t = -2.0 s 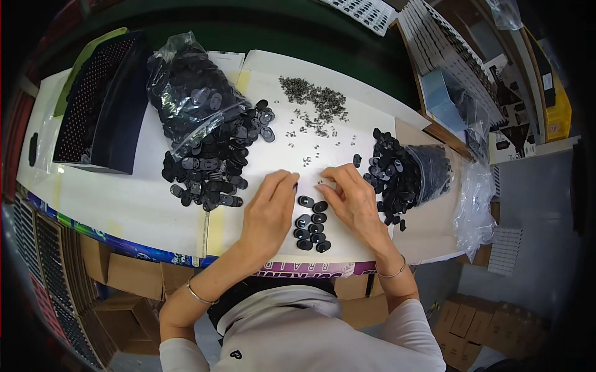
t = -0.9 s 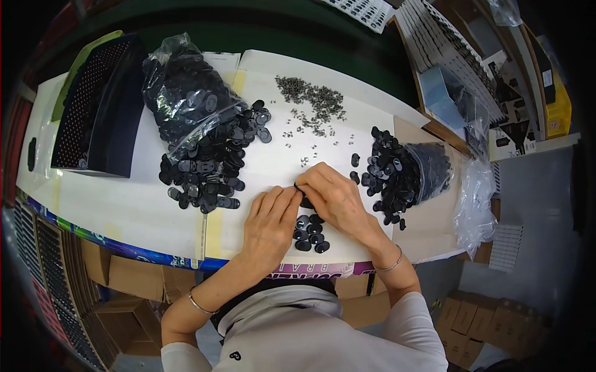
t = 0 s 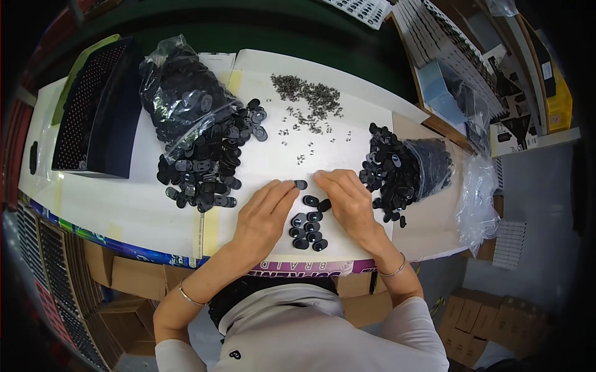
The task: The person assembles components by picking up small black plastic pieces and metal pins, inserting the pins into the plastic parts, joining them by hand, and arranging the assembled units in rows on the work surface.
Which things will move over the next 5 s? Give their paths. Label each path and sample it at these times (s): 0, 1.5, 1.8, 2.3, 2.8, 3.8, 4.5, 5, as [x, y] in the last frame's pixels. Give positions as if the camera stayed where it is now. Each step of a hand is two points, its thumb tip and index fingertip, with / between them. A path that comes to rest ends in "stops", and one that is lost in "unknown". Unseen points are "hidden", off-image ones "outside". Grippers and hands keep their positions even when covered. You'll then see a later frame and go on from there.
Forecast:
black oval plastic clip base: [300, 184] [299, 195] stops
black oval plastic clip base: [260, 133] hidden hidden hidden [284, 182] [288, 185] [287, 185] hidden
small metal spring pin: hidden [299, 162] [299, 162] [300, 161] [296, 169] [289, 184] hidden hidden
left hand: [284, 207]/[293, 190] [258, 155]/[268, 130] [256, 157]/[264, 136] [277, 188]/[282, 176] [283, 201]/[286, 188] [278, 218]/[287, 192] [276, 216]/[288, 192] [286, 206]/[304, 184]
right hand: [329, 187]/[320, 177] [316, 213]/[301, 196] [317, 177]/[312, 168] [310, 164]/[307, 159] [314, 179]/[313, 175] [299, 184]/[296, 181] [299, 189]/[294, 182] [337, 183]/[331, 172]

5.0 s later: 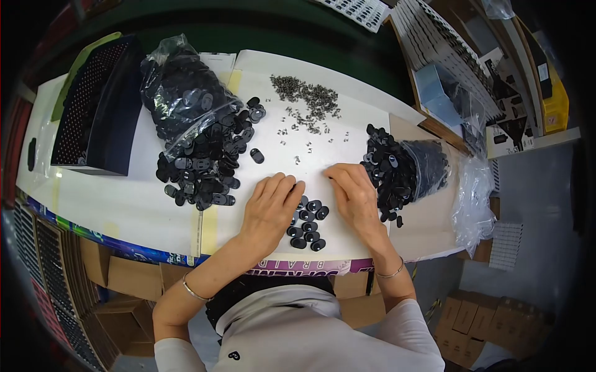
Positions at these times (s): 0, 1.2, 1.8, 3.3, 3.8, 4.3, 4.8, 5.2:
black oval plastic clip base: [257, 155] [257, 155] [257, 155] [287, 183] [290, 184] [294, 183] [299, 183] [300, 182]
left hand: [285, 205]/[302, 183] [281, 218]/[296, 194] [267, 186]/[274, 164] [275, 214]/[283, 188] [276, 214]/[286, 189] [278, 201]/[297, 179] [279, 206]/[291, 189] [281, 214]/[296, 194]
right hand: [335, 183]/[329, 171] [306, 191]/[303, 178] [309, 204]/[301, 189] [305, 180]/[304, 177] [295, 180]/[292, 176] [346, 177]/[343, 169] [334, 185]/[330, 174] [344, 182]/[340, 173]

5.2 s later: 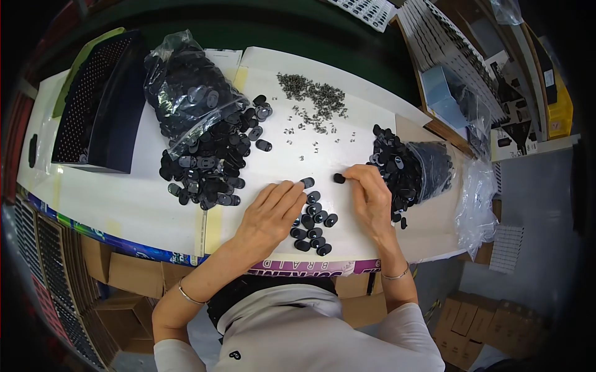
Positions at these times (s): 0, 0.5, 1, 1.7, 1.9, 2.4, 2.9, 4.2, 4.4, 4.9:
black oval plastic clip base: [306, 182] [316, 178] [315, 177] [313, 186] stops
black oval plastic clip base: [264, 145] [264, 145] [264, 145] [278, 163] [282, 168] [293, 180] [298, 182] [302, 184] [303, 184] [306, 181]
black plastic clip cover: [339, 178] [327, 175] [316, 176] [314, 186] hidden hidden hidden hidden hidden hidden
small metal spring pin: [302, 158] [302, 158] [302, 158] [302, 158] [302, 158] [299, 162] [297, 166] [300, 181] hidden hidden
left hand: [287, 214]/[302, 194] [286, 204]/[310, 187] [288, 205]/[312, 186] [263, 166]/[269, 145] [280, 186]/[283, 164] [291, 203]/[295, 182] [291, 208]/[297, 187] [295, 210]/[302, 188] [291, 210]/[300, 189] [293, 195]/[311, 174]
right hand: [350, 182]/[347, 174] [332, 183]/[331, 169] [324, 186]/[319, 173] [332, 193]/[319, 184] [319, 168]/[315, 158] [304, 163]/[307, 157] [315, 177]/[305, 167] [309, 180]/[308, 175] [339, 177]/[336, 168] [367, 165]/[364, 155]

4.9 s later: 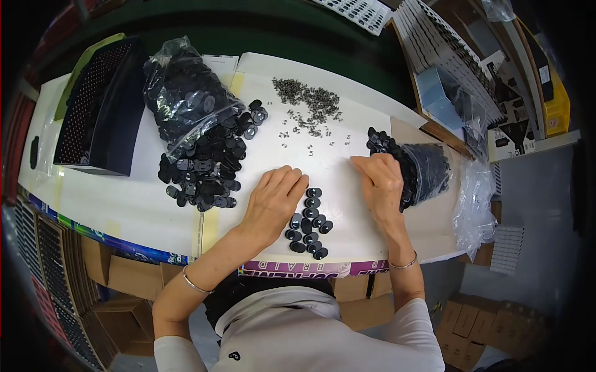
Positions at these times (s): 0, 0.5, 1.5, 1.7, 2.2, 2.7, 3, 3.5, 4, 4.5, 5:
black plastic clip cover: hidden [335, 171] [308, 174] [303, 175] [303, 189] hidden hidden hidden hidden hidden hidden
left hand: [288, 197]/[305, 177] [289, 191]/[299, 174] [289, 202]/[301, 185] [289, 204]/[299, 183] [290, 194]/[298, 176] [292, 196]/[302, 176] [292, 196]/[302, 176] [291, 196]/[303, 176] [307, 209]/[310, 175] [301, 229]/[297, 175] [277, 301]/[280, 256]
right hand: [362, 167]/[358, 157] [344, 175]/[344, 165] [314, 181]/[309, 168] [316, 189]/[307, 173] [326, 192]/[314, 186] outside [377, 368]/[378, 360] outside/[425, 350] [344, 243]/[345, 245] [320, 241]/[320, 237] [264, 316]/[260, 306]

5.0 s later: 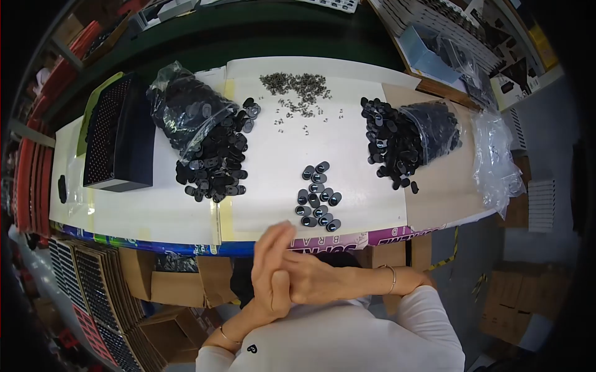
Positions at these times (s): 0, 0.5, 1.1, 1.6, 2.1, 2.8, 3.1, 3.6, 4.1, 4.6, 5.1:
small metal spring pin: hidden hidden hidden hidden hidden hidden hidden hidden [307, 128] [315, 141] [322, 154]
bunch of assembled black clips: [318, 196] [318, 196] [304, 208] [303, 244] [302, 273] [136, 275] [90, 157] hidden hidden hidden hidden
left hand: [281, 268]/[284, 226] [270, 270]/[285, 258] [310, 251]/[337, 245] [293, 250]/[315, 242] [292, 254]/[305, 253] [100, 232]/[106, 213] [70, 140]/[90, 131] [242, 205]/[240, 190] [252, 187]/[248, 168] [256, 118]/[257, 101] [255, 147]/[261, 131]
right hand: [282, 292]/[276, 282] [298, 294]/[287, 294] [295, 218]/[290, 205] [296, 241]/[294, 234] [295, 269]/[290, 264] [121, 274]/[109, 268] [82, 156]/[78, 148] [316, 164]/[315, 160] [311, 137]/[313, 130] [309, 154]/[318, 150] [326, 145]/[323, 141]

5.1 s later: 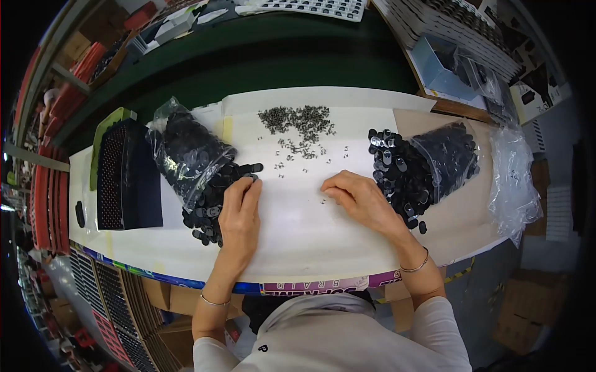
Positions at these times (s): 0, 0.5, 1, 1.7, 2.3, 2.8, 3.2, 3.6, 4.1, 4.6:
black oval plastic clip base: [251, 178] [277, 217] [286, 223] [301, 224] [303, 224] [304, 225] [303, 226] [302, 223] [301, 218] [304, 218]
small metal spring pin: [323, 202] [321, 208] [313, 214] [303, 221] [304, 223] hidden hidden hidden hidden hidden
pile of black plastic covers: [399, 175] [399, 175] [399, 175] [399, 175] [399, 175] [400, 177] [382, 169] stops
left hand: [255, 196]/[258, 183] [278, 230]/[286, 211] [274, 227]/[272, 213] [304, 242]/[303, 229] [305, 242]/[304, 230] [306, 237]/[306, 230] [304, 239]/[304, 231] [299, 242]/[308, 224] [294, 239]/[294, 226] [298, 241]/[297, 223]
right hand: [327, 193]/[324, 187] [325, 207]/[328, 202] [325, 206]/[326, 201] [309, 222]/[309, 218] [312, 230]/[308, 218] [379, 227]/[417, 202] [380, 213]/[397, 196] [376, 197]/[375, 185] [335, 227]/[329, 222] [323, 223]/[318, 210]

